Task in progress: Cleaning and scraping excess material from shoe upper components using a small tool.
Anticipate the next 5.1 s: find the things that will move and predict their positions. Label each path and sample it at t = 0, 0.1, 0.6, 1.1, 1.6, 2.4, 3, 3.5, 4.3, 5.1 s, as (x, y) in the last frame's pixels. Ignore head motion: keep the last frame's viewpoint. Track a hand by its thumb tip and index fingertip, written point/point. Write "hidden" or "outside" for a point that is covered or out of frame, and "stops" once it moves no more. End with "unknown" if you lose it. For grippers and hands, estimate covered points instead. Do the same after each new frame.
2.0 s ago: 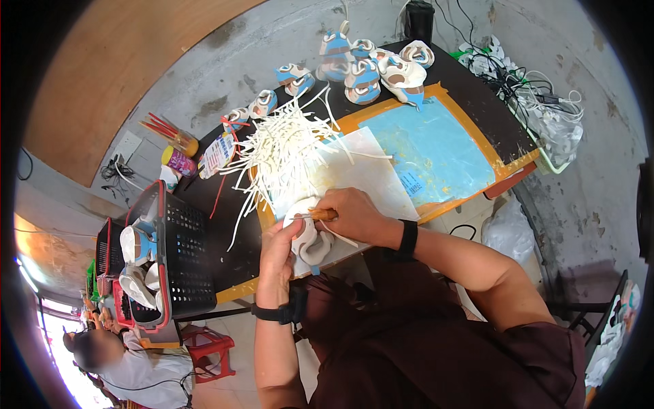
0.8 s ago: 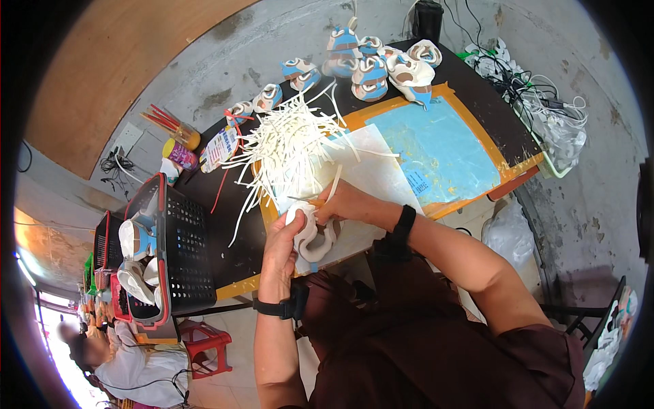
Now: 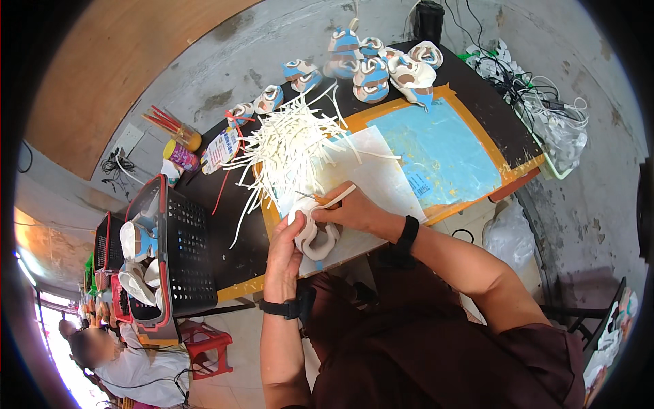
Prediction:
white, brown and blue shoe upper: (314, 231) (314, 231) (318, 236) (316, 234) (313, 229) (309, 231) (303, 212) (322, 241) (323, 224) (316, 218)
awl with orange and purple handle: (322, 200) (321, 201) (322, 201) (341, 193) (340, 201) (358, 185) (347, 209) (336, 199) (343, 195) (344, 211)
white shoelace: (336, 199) (334, 195) (327, 233) (330, 216) (337, 215) (331, 207) (280, 243) (339, 254) (321, 226) (324, 222)
left hand: (300, 210)/(309, 208) (301, 213)/(310, 208) (300, 216)/(308, 211) (313, 217)/(316, 214) (316, 218)/(315, 214) (303, 225)/(306, 222) (291, 229)/(291, 213) (295, 249)/(304, 220) (325, 239)/(319, 219) (322, 231)/(316, 215)
right hand: (314, 216)/(325, 214) (314, 216)/(327, 215) (322, 220)/(328, 222) (334, 205)/(338, 219) (334, 220)/(339, 230) (339, 208)/(338, 203) (329, 225)/(336, 210) (336, 217)/(329, 205) (333, 209)/(329, 198) (332, 225)/(338, 220)

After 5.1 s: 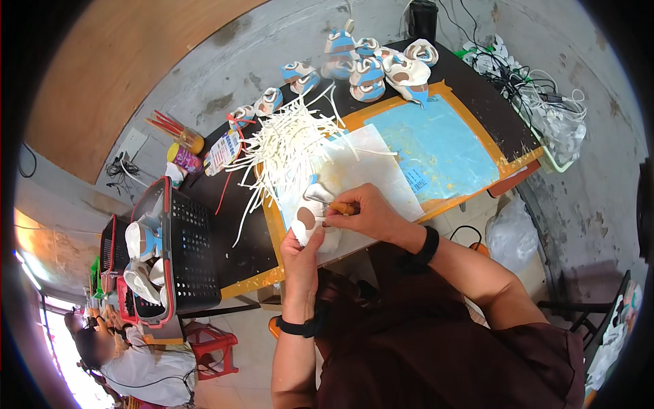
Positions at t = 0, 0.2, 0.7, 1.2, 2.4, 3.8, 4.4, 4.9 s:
white, brown and blue shoe upper: (314, 215) (313, 216) (314, 217) (300, 215) (302, 210) (312, 199) (308, 198) (307, 205)
awl with orange and purple handle: (341, 208) (339, 208) (337, 208) (340, 224) (329, 216) (328, 213) (335, 200) (342, 187)
white shoelace: (322, 219) (321, 219) (318, 219) (315, 220) (316, 214) hidden hidden (343, 216)
left hand: (320, 228)/(314, 212) (321, 229)/(314, 213) (319, 225)/(316, 213) (302, 220)/(300, 212) (308, 218)/(303, 207) (310, 209)/(308, 194) (314, 207)/(313, 196) (307, 209)/(303, 196)
right hand: (330, 221)/(336, 217) (328, 220)/(337, 215) (327, 220)/(340, 215) (336, 229)/(338, 223) (329, 222)/(339, 229) (324, 207)/(317, 205) (313, 207)/(317, 205) (342, 200)/(342, 194)

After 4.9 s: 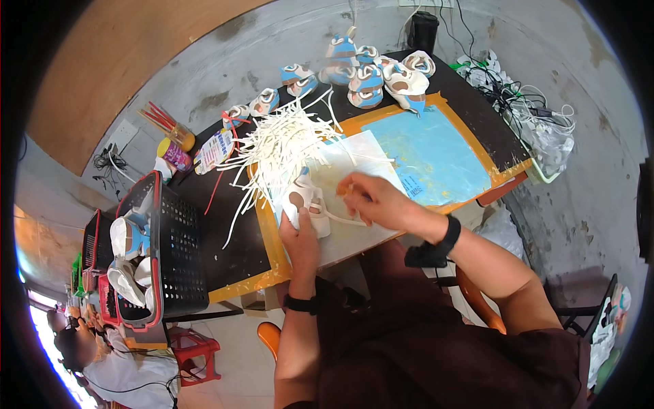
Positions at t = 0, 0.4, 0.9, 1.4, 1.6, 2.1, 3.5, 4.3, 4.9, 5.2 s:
white, brown and blue shoe upper: (305, 207) (312, 218) (322, 219) (316, 213) (315, 213) (312, 210) (314, 226) (320, 231) (320, 217) (317, 219)
awl with orange and purple handle: (344, 189) (331, 197) (347, 185) (341, 195) (339, 205) (335, 223) (335, 208) (345, 197) (341, 214) (348, 221)
white shoelace: (340, 219) (344, 242) (348, 239) (344, 240) (347, 239) hidden (344, 252) (348, 249) (352, 245) (353, 243)
left hand: (305, 210)/(301, 197) (307, 214)/(308, 202) (314, 213)/(316, 203) (312, 217)/(308, 201) (310, 215)/(307, 201) (311, 218)/(302, 203) (306, 234)/(303, 211) (319, 233)/(318, 221) (317, 223)/(316, 212) (312, 220)/(311, 209)
right hand: (344, 201)/(343, 196) (321, 208)/(321, 206) (339, 186)/(343, 185) (331, 197)/(340, 206) (324, 215)/(337, 220) (325, 228)/(334, 229) (322, 216)/(323, 221) (330, 205)/(336, 215) (327, 225)/(335, 223) (336, 231)/(351, 227)

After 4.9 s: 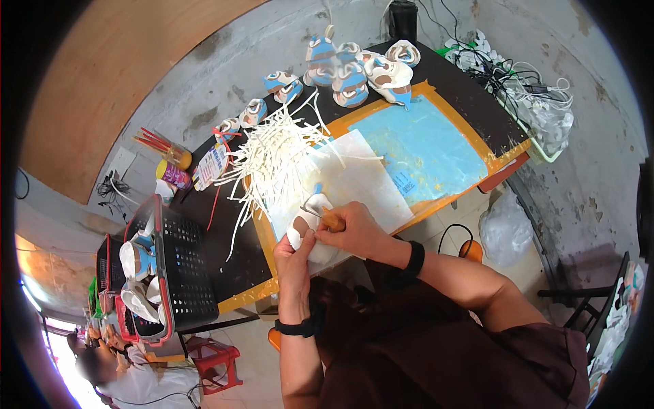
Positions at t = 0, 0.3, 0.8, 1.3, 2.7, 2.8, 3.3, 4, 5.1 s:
white, brown and blue shoe upper: (311, 225) (309, 227) (308, 227) (302, 223) (288, 226) (289, 225) (290, 226) (298, 218) (298, 212)
awl with orange and purple handle: (331, 220) (339, 225) (342, 222) (343, 222) (326, 227) (324, 231) (320, 232) (317, 224) hidden
white shoelace: (344, 249) (345, 247) (348, 243) (345, 244) (301, 229) (301, 228) (302, 231) hidden hidden
left hand: (309, 230)/(308, 220) (303, 228)/(303, 218) (303, 225)/(301, 217) (306, 241)/(300, 222) (290, 233)/(283, 221) (290, 233)/(283, 221) (293, 235)/(286, 224) (301, 230)/(300, 225) (303, 226)/(299, 214)
right hand: (318, 233)/(326, 229) (328, 237)/(343, 230) (335, 239)/(342, 245) (329, 238)/(326, 232) (321, 235)/(324, 224) (320, 240)/(319, 229) (321, 242)/(319, 232) (327, 237)/(312, 226) (324, 230)/(310, 222)

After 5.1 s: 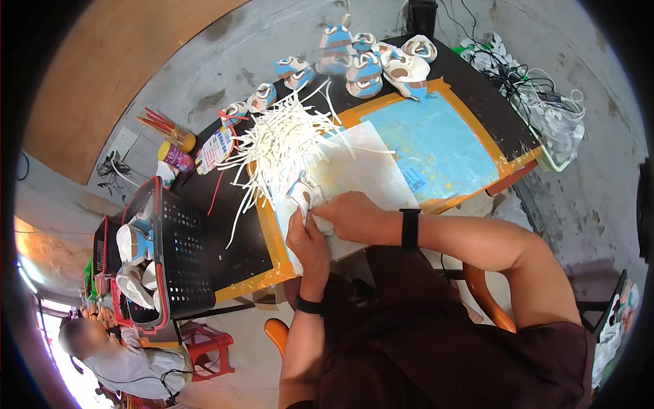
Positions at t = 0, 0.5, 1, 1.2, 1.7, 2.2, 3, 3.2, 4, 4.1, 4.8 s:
white, brown and blue shoe upper: (305, 200) (305, 199) (305, 197) (302, 198) (288, 215) (291, 212) (304, 213) (303, 210) (294, 210) (295, 211) (296, 217)
awl with orange and purple handle: hidden hidden hidden hidden (320, 211) (323, 213) (325, 213) (317, 215) (312, 210) (310, 209) (307, 216)
left hand: (309, 215)/(306, 203) (308, 215)/(303, 202) (305, 215)/(302, 200) (305, 214)/(303, 201) (275, 216)/(280, 206) (284, 215)/(290, 205) (291, 205)/(300, 195) (295, 202)/(306, 196) (286, 203)/(296, 196) (285, 203)/(294, 198) (285, 208)/(296, 203)
right hand: (331, 221)/(317, 212) (326, 219)/(315, 213) (322, 219)/(314, 213) (325, 215)/(311, 204) (316, 216)/(299, 210) (314, 216)/(298, 215) (317, 213)/(321, 220) (316, 214)/(320, 228) (314, 217)/(315, 208) (318, 218)/(318, 205) (312, 224)/(323, 218)

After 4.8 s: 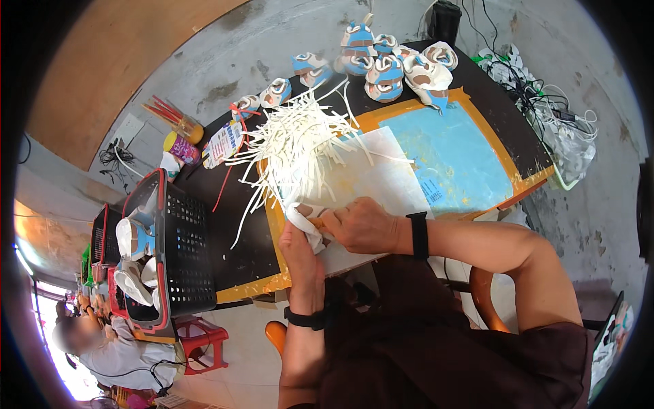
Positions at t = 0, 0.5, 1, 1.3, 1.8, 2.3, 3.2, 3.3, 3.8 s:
white, brown and blue shoe upper: (307, 222) (312, 220) (301, 223) (318, 234) (318, 234) (314, 231) (320, 240) (317, 223) (324, 199)
awl with orange and purple handle: (318, 222) (333, 215) (348, 208) (336, 213) (341, 194) (331, 207) (376, 265) (380, 279) (380, 279)
white shoelace: hidden hidden hidden (328, 239) (321, 227) (318, 236) (312, 255) (314, 246) (323, 210)
left hand: (296, 213)/(307, 207) (303, 211)/(315, 205) (285, 215)/(294, 207) (304, 226)/(312, 216) (283, 223)/(292, 219) (286, 224)/(296, 208) (308, 233)/(312, 215) (309, 220)/(309, 206) (310, 209)/(307, 197)
right hand: (324, 231)/(335, 226) (320, 231)/(331, 227) (354, 220)/(360, 217) (326, 222)/(327, 206) (325, 214)/(349, 218) (327, 212)/(338, 211) (319, 224)/(322, 216) (318, 207)/(320, 198) (334, 181)/(338, 163)

